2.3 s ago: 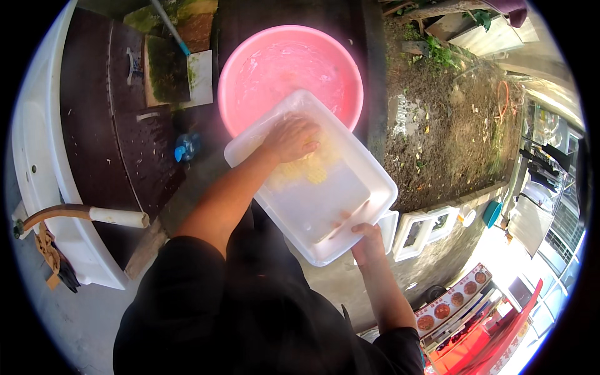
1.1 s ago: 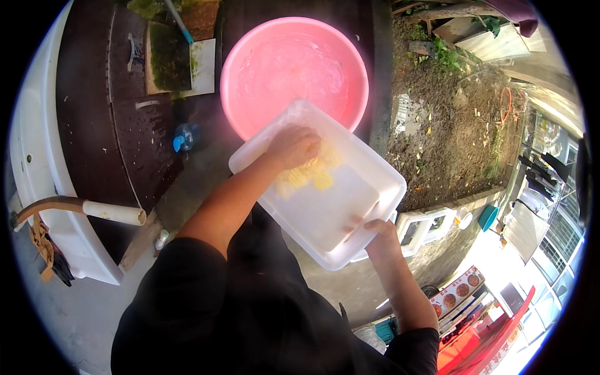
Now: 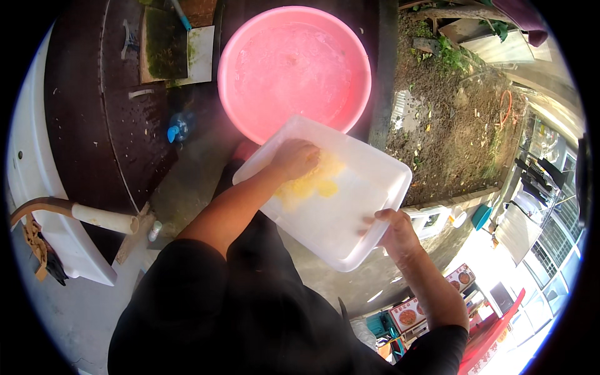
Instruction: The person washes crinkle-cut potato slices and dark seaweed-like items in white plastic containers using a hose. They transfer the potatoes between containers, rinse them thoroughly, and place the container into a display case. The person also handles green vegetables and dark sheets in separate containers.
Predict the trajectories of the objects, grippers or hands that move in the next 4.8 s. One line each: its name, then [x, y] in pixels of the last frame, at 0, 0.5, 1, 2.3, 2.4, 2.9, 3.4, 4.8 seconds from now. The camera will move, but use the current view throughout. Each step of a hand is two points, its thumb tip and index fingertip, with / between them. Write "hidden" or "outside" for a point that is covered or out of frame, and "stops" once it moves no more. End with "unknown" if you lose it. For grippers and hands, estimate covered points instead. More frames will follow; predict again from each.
white plastic container of crinkle-cut potato slices: [323, 192] [327, 195] [329, 195] [330, 206] [327, 211] [319, 197] [328, 196] [294, 172]
left hand: [316, 161]/[316, 154] [320, 162]/[317, 159] [322, 163]/[319, 161] [325, 174]/[320, 170] [322, 175]/[317, 173] [298, 253]/[305, 247] unknown
right hand: [381, 215]/[373, 206] [384, 210]/[377, 205] [385, 205]/[379, 199] [385, 215]/[381, 209] [381, 225]/[377, 214] [338, 263]/[345, 233] [314, 260]/[338, 228] [264, 235]/[295, 210]

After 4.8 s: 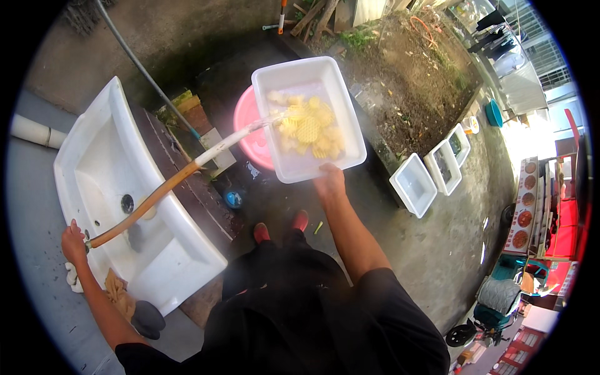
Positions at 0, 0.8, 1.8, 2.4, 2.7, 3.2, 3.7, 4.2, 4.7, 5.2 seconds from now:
white plastic container of crinkle-cut potato slices: [308, 119] [313, 112] [317, 114] [315, 118] [316, 122] [312, 122] [309, 133] [379, 178] [430, 250] [472, 264]
metal tap handle: [82, 247] [82, 248] [82, 248] [83, 247] [84, 247] [86, 248] [83, 247] [88, 257] [88, 257] hidden
left hand: [72, 220]/[77, 231] [71, 222]/[75, 232] [70, 223]/[74, 234] [71, 223]/[75, 234] [71, 222]/[76, 234] [73, 221]/[68, 219] [71, 230]/[75, 228] [278, 232]/[275, 228] [403, 278]/[405, 265] [463, 264]/[467, 256]
right hand: [321, 167]/[328, 147] [322, 154]/[326, 138] [326, 155]/[330, 137] [325, 159]/[331, 140] [324, 163]/[332, 144] [321, 164]/[328, 146] [320, 174]/[324, 157] [381, 227]/[386, 208] [421, 287]/[423, 276] [463, 293]/[459, 288]

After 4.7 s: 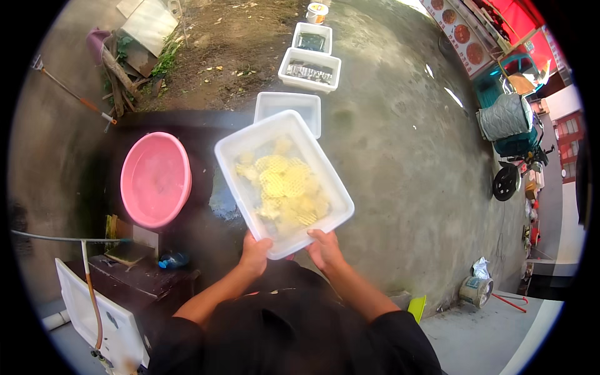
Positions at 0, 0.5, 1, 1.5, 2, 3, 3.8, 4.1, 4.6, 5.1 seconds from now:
white plastic container of crinkle-cut potato slices: [284, 184] [403, 128] [437, 80] [453, 43] [459, 26] outside outside outside outside outside
left hand: [270, 242]/[268, 224] [372, 148]/[376, 132] [418, 82]/[416, 79] [432, 39]/[433, 41] [443, 22]/[443, 24] outside outside outside outside outside
right hand: [309, 233]/[315, 213] [422, 174]/[417, 168] [449, 115]/[444, 112] [456, 70]/[453, 68] [462, 45]/[461, 44] [451, 7]/[449, 7] outside outside outside outside

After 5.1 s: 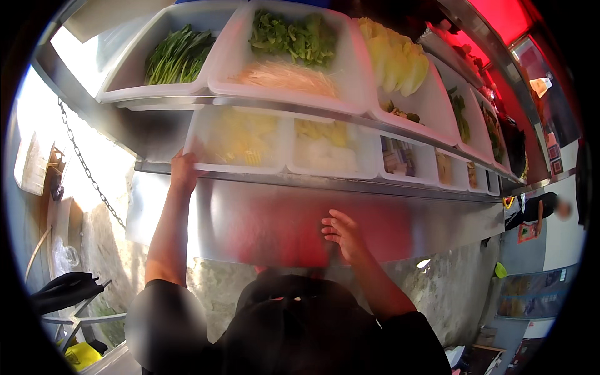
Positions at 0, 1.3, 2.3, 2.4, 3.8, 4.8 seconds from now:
white plastic container of crinkle-cut potato slices: [237, 140] [250, 137] hidden hidden hidden hidden
left hand: [193, 159]/[196, 140] [272, 235]/[272, 215] [439, 282]/[435, 280] [440, 283]/[437, 280] unknown
right hand: [333, 219]/[330, 212] [357, 294]/[358, 291] [376, 353]/[372, 355] [375, 355]/[371, 356] outside outside

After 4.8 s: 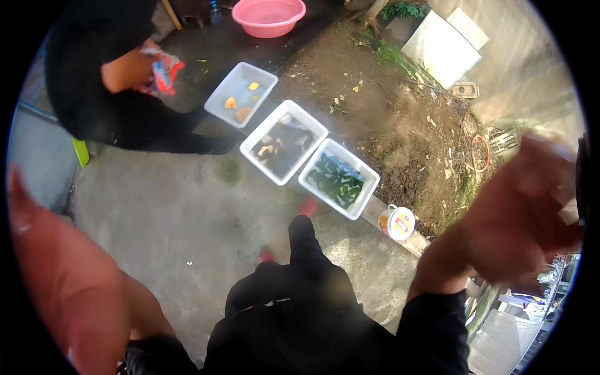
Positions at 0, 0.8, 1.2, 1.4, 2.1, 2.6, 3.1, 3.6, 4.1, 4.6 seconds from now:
bunch of dark green kelp pieces: hidden hidden [312, 139] [312, 139] [288, 153] [284, 173] [289, 182] [275, 179] stops
olive green kelp piece: hidden hidden hidden hidden hidden hidden [277, 152] [281, 158] [285, 150] [275, 169]
left hand: [110, 361]/[23, 244] [318, 191]/[318, 191] [317, 197]/[317, 196] [310, 187]/[311, 186] [282, 159]/[279, 157] [282, 164]/[285, 163] [284, 170]/[288, 169] [265, 170]/[272, 168] [262, 168]/[269, 166] [269, 165]/[273, 163]
right hand: [515, 263]/[566, 247] [319, 165]/[320, 168] [290, 134]/[291, 130] [290, 134]/[290, 129] [286, 148]/[285, 144] [306, 144]/[307, 137] [281, 159]/[276, 154] [287, 158]/[287, 156] [291, 148]/[290, 147] [285, 170]/[281, 166]

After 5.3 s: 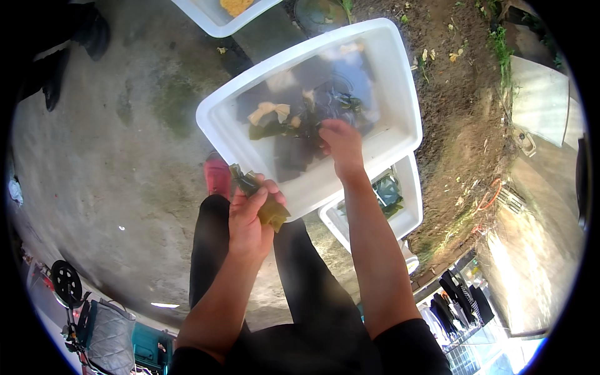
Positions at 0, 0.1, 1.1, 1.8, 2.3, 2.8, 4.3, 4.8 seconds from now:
bunch of dark green kelp pieces: [260, 199] [261, 198] [264, 200] [266, 200] [260, 201] [250, 193] [269, 182] [252, 181]
dark green kelp knot: [316, 134] [317, 136] [350, 104] [355, 103] [331, 93] [331, 93] [321, 76] hidden
left hand: [264, 191]/[261, 178] [266, 190]/[263, 178] [272, 196]/[270, 184] [276, 195]/[274, 183] [266, 195]/[266, 184] [243, 188]/[252, 173] [248, 172]/[266, 158] [226, 173]/[244, 159]
right hand: [322, 131]/[323, 124] [328, 137]/[324, 131] [346, 115]/[350, 103] [351, 114]/[354, 101] [284, 135]/[281, 120] [272, 141]/[270, 126] [346, 83]/[323, 67] [307, 158]/[303, 150]

